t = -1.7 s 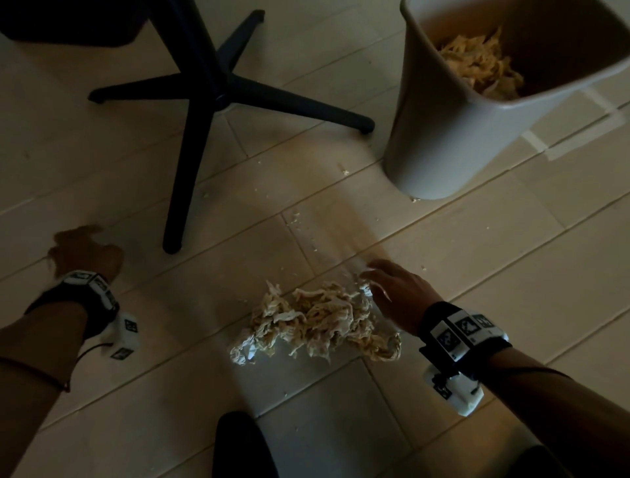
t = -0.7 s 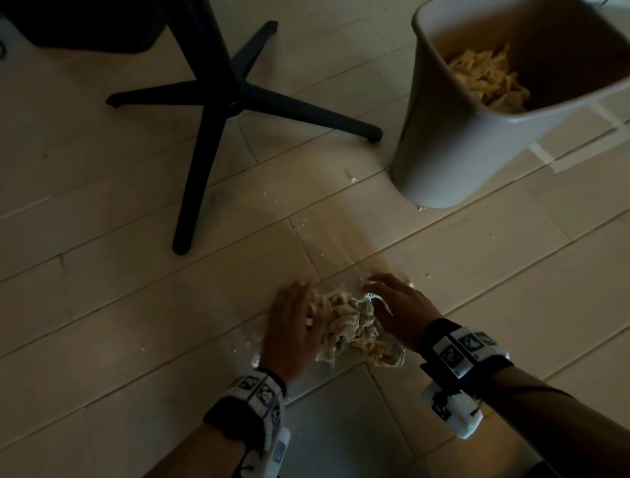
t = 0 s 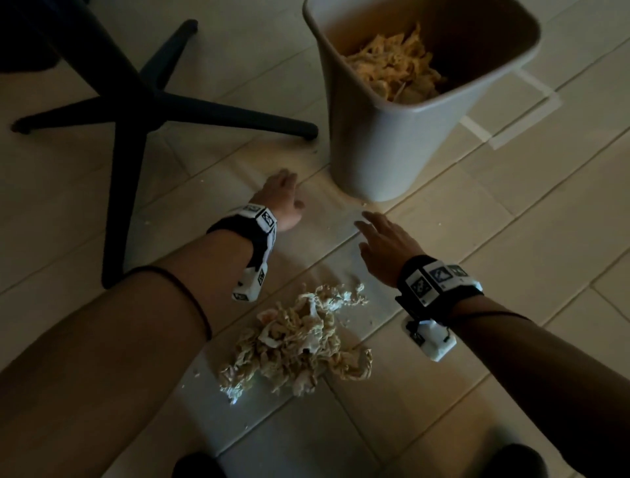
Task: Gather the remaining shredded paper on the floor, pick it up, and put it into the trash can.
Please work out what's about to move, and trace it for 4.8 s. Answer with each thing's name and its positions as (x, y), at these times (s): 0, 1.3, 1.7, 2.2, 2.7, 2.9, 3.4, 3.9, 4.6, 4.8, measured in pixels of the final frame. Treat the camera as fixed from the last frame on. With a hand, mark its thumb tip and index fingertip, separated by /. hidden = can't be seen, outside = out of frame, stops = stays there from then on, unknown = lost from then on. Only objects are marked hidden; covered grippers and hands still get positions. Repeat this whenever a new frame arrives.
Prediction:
large bunch of shredded paper: (293, 343) (319, 334) (323, 322) (336, 283) (358, 293) (374, 279) (467, 89) (426, 20) hidden hidden
left hand: (301, 202)/(294, 174) (333, 354)/(302, 289) (330, 326)/(317, 300) (349, 292)/(339, 269) (377, 316)/(364, 251) (374, 317)/(337, 232) (320, 330)/(311, 291) (313, 306)/(307, 274) (313, 218)/(311, 192) (327, 249)/(320, 229)
right hand: (362, 240)/(357, 217) (312, 302)/(307, 310) (325, 297)/(319, 300) (349, 256)/(304, 279) (336, 263)/(320, 270) (355, 244)/(347, 255) (483, 3)/(448, 52) (517, 55)/(518, 102) (374, 236)/(361, 229) (367, 272)/(370, 248)

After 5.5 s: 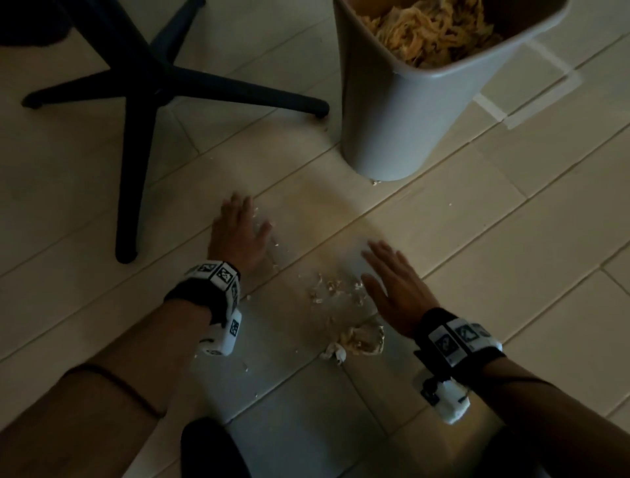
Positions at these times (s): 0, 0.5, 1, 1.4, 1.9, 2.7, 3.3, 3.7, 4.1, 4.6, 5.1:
small clump of paper shreds: (356, 342) (356, 342) (356, 342) (356, 342) (356, 342) (356, 342) (356, 342) (356, 342) (342, 345) (348, 336) (349, 319)
left hand: (268, 225)/(249, 202) (339, 326)/(327, 288) (233, 188)/(205, 172) (292, 205)/(270, 178) (295, 274)/(277, 246) (280, 322)/(248, 299) (247, 343)/(204, 328) (301, 365)/(282, 320) (307, 364)/(297, 337) (344, 363)/(345, 291) (349, 331)/(346, 298)
right hand: (365, 275)/(362, 250) (349, 249)/(347, 221) (353, 275)/(352, 247) (356, 226)/(355, 198) (356, 276)/(352, 245) (341, 324)/(331, 299) (356, 323)/(351, 286) (378, 309)/(370, 286) (358, 323)/(349, 311) (356, 342)/(358, 298) (343, 336)/(345, 300)

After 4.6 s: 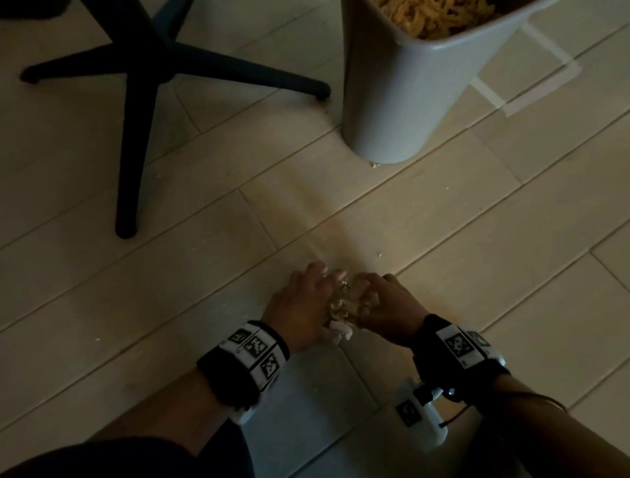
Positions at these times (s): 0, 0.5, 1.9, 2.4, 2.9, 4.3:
small clump of paper shreds: (345, 310) (346, 295) (382, 272) outside hidden hidden
left hand: (339, 337)/(342, 269) (345, 306)/(343, 276) (332, 283)/(340, 263) (320, 288)/(324, 279) (308, 273)/(318, 265) (308, 281)/(306, 255)
right hand: (352, 317)/(355, 276) (340, 311)/(342, 278) (373, 271)/(375, 268) outside outside (349, 300)/(350, 271)

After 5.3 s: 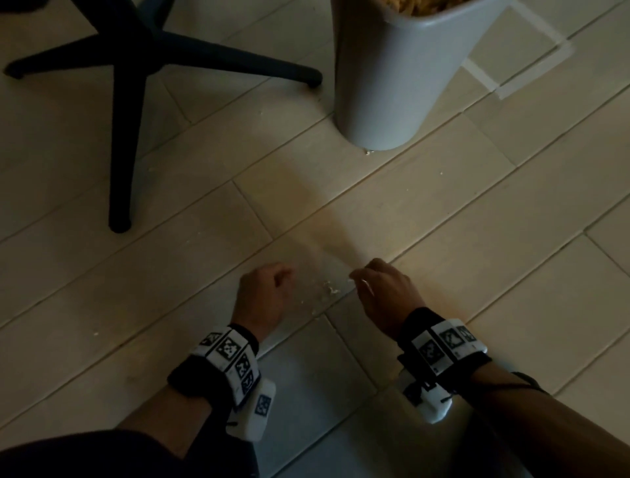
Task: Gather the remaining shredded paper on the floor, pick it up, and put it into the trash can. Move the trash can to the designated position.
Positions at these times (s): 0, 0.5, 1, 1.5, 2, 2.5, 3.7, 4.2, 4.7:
left hand: (290, 275)/(293, 270) (316, 292)/(316, 290) (318, 295)/(325, 294) (311, 282)/(318, 279) (338, 303)/(343, 288) (329, 308)/(326, 304) outside (299, 78)/(306, 50) unknown
right hand: (359, 279)/(348, 274) (345, 290)/(333, 288) (342, 292)/(329, 288) (355, 281)/(341, 279) (376, 268)/(366, 264) (374, 311)/(370, 282) (365, 320)/(361, 296) (491, 17)/(510, 4) unknown

